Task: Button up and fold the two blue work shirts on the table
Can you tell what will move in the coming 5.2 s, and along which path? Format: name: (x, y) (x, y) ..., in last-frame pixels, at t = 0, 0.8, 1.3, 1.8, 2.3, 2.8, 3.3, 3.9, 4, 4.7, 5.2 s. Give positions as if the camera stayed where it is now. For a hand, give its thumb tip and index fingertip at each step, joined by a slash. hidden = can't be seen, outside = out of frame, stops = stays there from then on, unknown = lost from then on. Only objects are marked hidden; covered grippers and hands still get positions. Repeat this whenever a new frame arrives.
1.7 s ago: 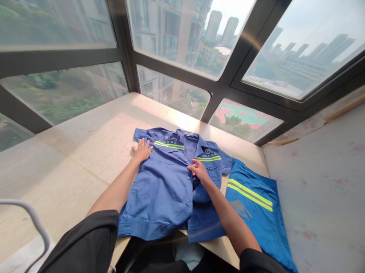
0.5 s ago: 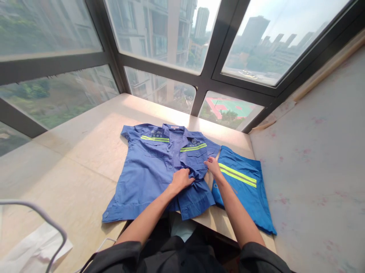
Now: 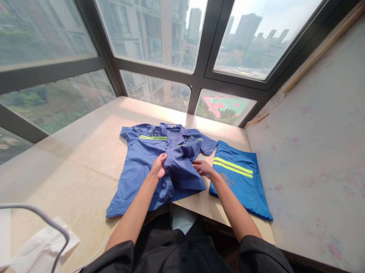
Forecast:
left hand: (168, 153)/(168, 153) (162, 157)/(150, 151) (164, 168)/(162, 167) (169, 175)/(169, 172) (167, 188)/(164, 176) (159, 180)/(157, 183) (148, 192)/(153, 195) (136, 174)/(140, 172) (139, 173)/(141, 171) (166, 186)/(168, 182) (155, 194)/(159, 189)
right hand: (190, 166)/(191, 165) (192, 166)/(195, 171) (201, 159)/(205, 163) (204, 159)/(205, 158) (195, 172)/(201, 171) (200, 169)/(199, 164) (209, 183)/(210, 169) (181, 177)/(183, 166) (183, 177)/(184, 166) (161, 199)/(162, 185) (177, 185)/(176, 188)

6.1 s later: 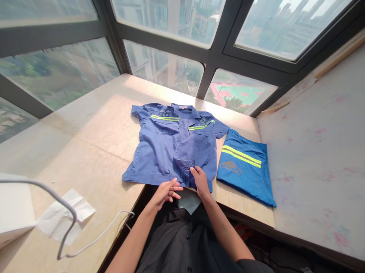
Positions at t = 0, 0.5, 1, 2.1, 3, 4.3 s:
left hand: (179, 178)/(180, 187) (180, 180)/(180, 187) (181, 176)/(180, 179) (183, 175)/(182, 177) (180, 174)/(180, 183) (179, 178)/(178, 176)
right hand: (192, 168)/(191, 172) (192, 167)/(190, 166) (190, 169)/(190, 169) (185, 170)/(183, 172) (185, 173)/(181, 176) (182, 174)/(182, 177)

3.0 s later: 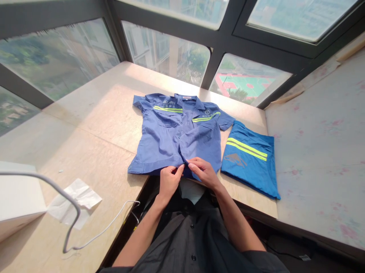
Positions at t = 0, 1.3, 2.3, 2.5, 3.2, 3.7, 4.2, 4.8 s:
left hand: (184, 165)/(184, 174) (184, 169)/(182, 167) (181, 168)/(180, 169) (183, 169)/(181, 173) (159, 167)/(154, 156) (155, 166)/(145, 155) (132, 162)/(127, 159) (149, 155)/(150, 149)
right hand: (190, 164)/(185, 167) (186, 165)/(186, 168) (188, 163)/(188, 166) (187, 165)/(189, 168) (197, 172)/(198, 158) (200, 169)/(198, 155) (189, 152)/(178, 146) (186, 152)/(182, 153)

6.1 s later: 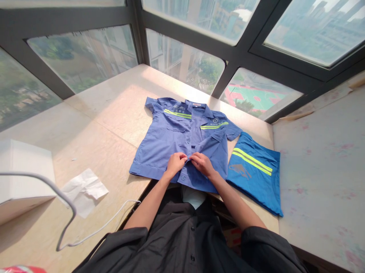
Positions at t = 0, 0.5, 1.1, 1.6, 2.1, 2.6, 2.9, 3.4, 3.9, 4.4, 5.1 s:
left hand: (186, 158)/(188, 159) (187, 158)/(189, 158) (186, 159)/(187, 153) (186, 163)/(187, 155) (185, 162)/(188, 157) (185, 161)/(187, 157) (184, 160)/(186, 156) (183, 167)/(181, 158) (194, 152)/(192, 144) (194, 152)/(191, 144) (190, 149)/(189, 141)
right hand: (192, 160)/(188, 159) (192, 159)/(187, 157) (192, 159)/(186, 157) (191, 159)/(187, 159) (193, 158)/(188, 159) (192, 157)/(191, 154) (189, 161)/(187, 160) (195, 166)/(197, 155) (209, 139)/(202, 134) (200, 132)/(204, 132) (202, 122)/(200, 119)

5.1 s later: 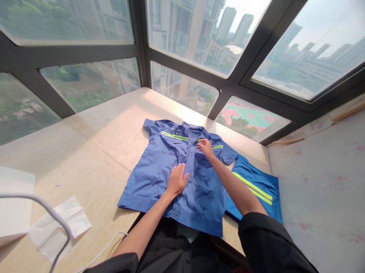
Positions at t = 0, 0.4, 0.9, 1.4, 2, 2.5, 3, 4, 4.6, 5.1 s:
left hand: (187, 174)/(185, 165) (180, 173)/(184, 167) (183, 169)/(186, 165) (184, 167)/(185, 164) (186, 167)/(184, 163) (189, 172)/(184, 166) (184, 172)/(183, 167) (184, 170)/(185, 168) (188, 172)/(188, 170) (187, 171)/(186, 168)
right hand: (199, 145)/(197, 141) (190, 169)/(184, 168) stops

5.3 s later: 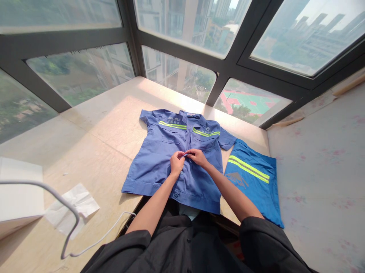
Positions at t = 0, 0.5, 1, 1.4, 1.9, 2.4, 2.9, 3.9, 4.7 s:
left hand: (184, 157)/(184, 154) (184, 159)/(183, 152) (183, 159)/(182, 153) (183, 159)/(181, 153) (183, 159)/(180, 152) (185, 155)/(181, 153) (183, 160)/(185, 155) (187, 131)/(183, 129) (186, 139)/(186, 133)
right hand: (188, 155)/(184, 154) (188, 156)/(185, 156) (187, 153)/(184, 154) (187, 152)/(186, 151) (185, 158)/(186, 159) (184, 157)/(187, 159) (186, 157)/(186, 157) (191, 143)/(188, 137) (190, 140)/(184, 136)

